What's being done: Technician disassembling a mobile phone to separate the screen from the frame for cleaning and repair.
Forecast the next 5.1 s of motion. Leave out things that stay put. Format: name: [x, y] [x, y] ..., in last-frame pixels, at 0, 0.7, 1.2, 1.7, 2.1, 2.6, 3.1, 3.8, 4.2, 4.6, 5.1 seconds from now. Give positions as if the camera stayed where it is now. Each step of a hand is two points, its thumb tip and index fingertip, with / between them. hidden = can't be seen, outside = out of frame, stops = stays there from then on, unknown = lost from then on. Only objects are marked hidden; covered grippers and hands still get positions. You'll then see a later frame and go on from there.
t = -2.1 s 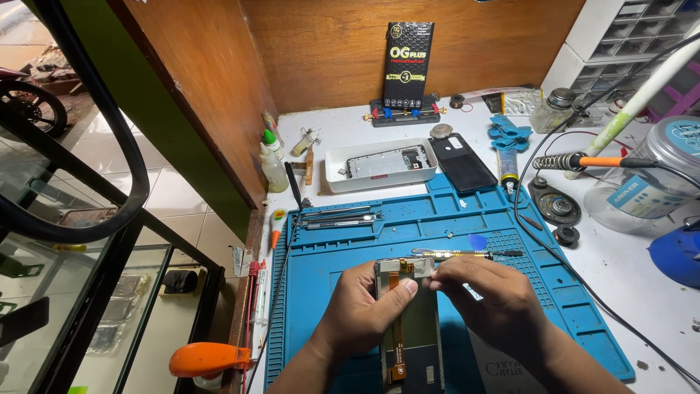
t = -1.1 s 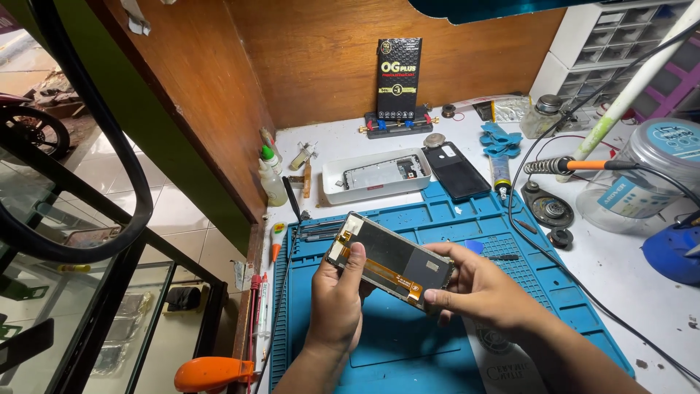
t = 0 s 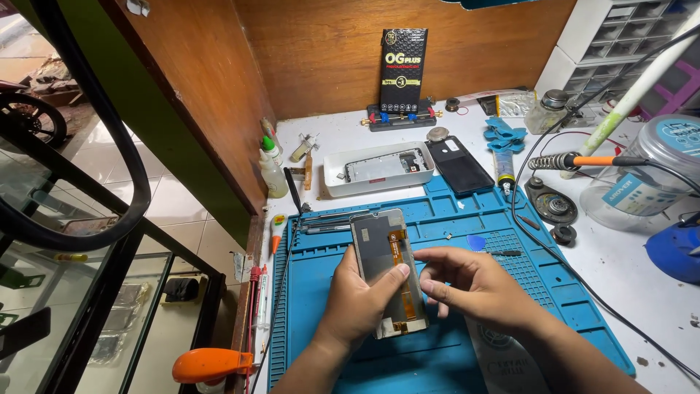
phone screen panel with orange flex cable: [387, 274] [407, 282] [412, 284] [412, 280] [411, 278] [411, 279] [414, 285] [411, 301] [428, 304] [427, 305] [430, 313]
left hand: [404, 268]/[390, 243] [421, 282]/[413, 258] [414, 283]/[418, 266] [412, 280]/[411, 279] [410, 278]/[414, 270] [412, 283]/[416, 260] [416, 286]/[419, 263] [397, 271]/[399, 299] [412, 279]/[420, 264] [415, 290]/[428, 268] [420, 303]/[427, 294]
right hand: [425, 289]/[410, 258] [433, 278]/[433, 268] [447, 273]/[434, 257] [437, 275]/[430, 269] [435, 274]/[430, 270] [433, 293]/[430, 286] [431, 280]/[439, 250] [438, 276]/[419, 283] [445, 258]/[434, 226] [442, 263]/[436, 238] [434, 276]/[426, 263]

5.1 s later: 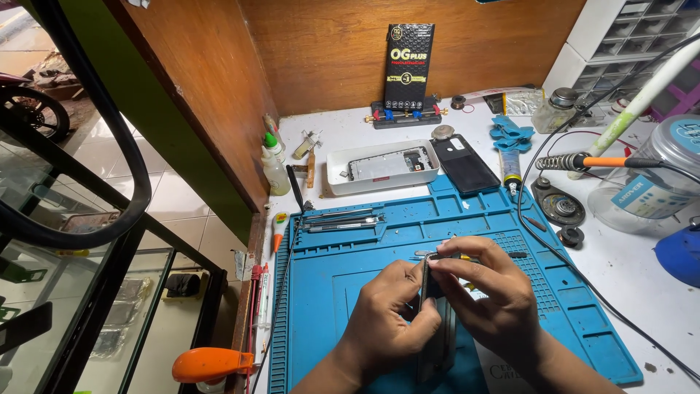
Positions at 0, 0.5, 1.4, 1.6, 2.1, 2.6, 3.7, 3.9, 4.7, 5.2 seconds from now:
phone screen panel with orange flex cable: [437, 315] [436, 318] [439, 319] [441, 316] [437, 318] [435, 316] [432, 304] stops
left hand: [427, 304]/[434, 295] [432, 308]/[446, 280] [435, 312]/[446, 267] [441, 315]/[450, 271] [440, 315]/[446, 270] [433, 317]/[442, 266] [430, 309]/[436, 256] [435, 310]/[438, 257] [445, 312]/[439, 257] [432, 311]/[441, 256]
right hand: [442, 277]/[433, 263] [444, 280]/[436, 277] [445, 281]/[439, 279] [447, 290]/[443, 282] [444, 288]/[442, 288] [444, 293]/[438, 295] [443, 294]/[443, 280] [442, 297]/[444, 286] [438, 294]/[449, 286] [447, 296]/[454, 295]

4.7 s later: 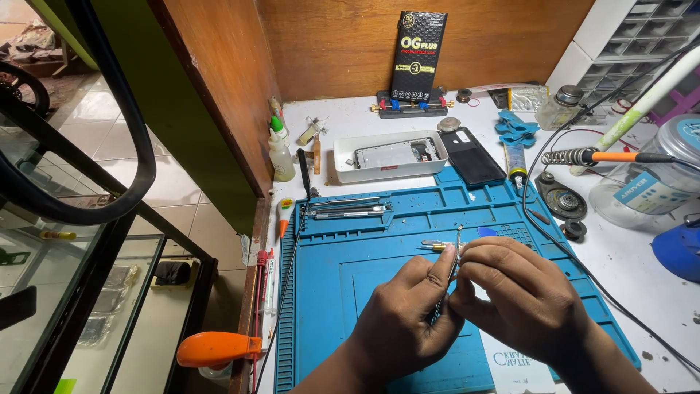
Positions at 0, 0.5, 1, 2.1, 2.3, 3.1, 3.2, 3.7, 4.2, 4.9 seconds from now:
phone screen panel with orange flex cable: [444, 291] [443, 287] [443, 281] [439, 274] [439, 273] [434, 270] [434, 271] [433, 270] [436, 269] [449, 277]
left hand: [455, 299]/[452, 245] [441, 299]/[453, 244] [442, 304]/[455, 250] [434, 298]/[456, 274] [434, 297]/[454, 272] [432, 295]/[440, 294] [431, 294]/[435, 298] [430, 292]/[441, 293] [429, 289]/[431, 298] [439, 296]/[461, 269]
right hand: [451, 281]/[462, 274] [459, 284]/[466, 283] [464, 256]/[470, 251] [455, 242]/[454, 237] [455, 245]/[452, 240] [452, 263]/[451, 259] [453, 265]/[450, 261] [457, 278]/[455, 277] [471, 280]/[471, 282] [468, 243]/[466, 238]

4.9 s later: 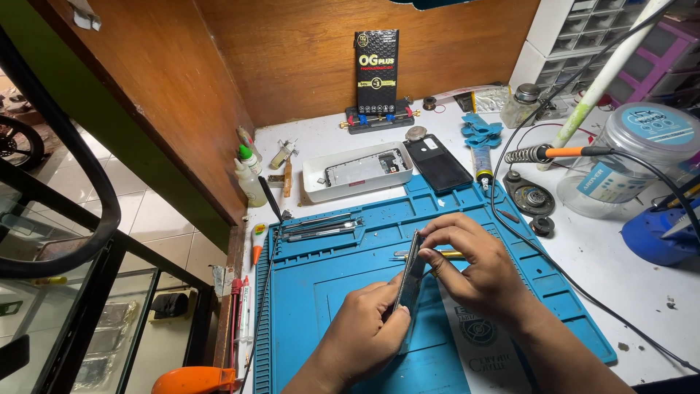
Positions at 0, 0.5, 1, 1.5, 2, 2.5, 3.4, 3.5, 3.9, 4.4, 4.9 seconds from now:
phone screen panel with orange flex cable: [410, 290] [411, 293] [411, 296] [411, 298] [413, 304] [414, 303] [415, 316] [414, 317] [411, 311] stops
left hand: [402, 310]/[424, 281] [405, 315]/[424, 300] [405, 318]/[423, 307] [404, 322]/[408, 323] [402, 329]/[404, 332] [403, 328]/[406, 334] [403, 331]/[417, 341] [401, 329]/[414, 340] [400, 319]/[411, 330] [399, 320]/[422, 329] [396, 319]/[412, 333]

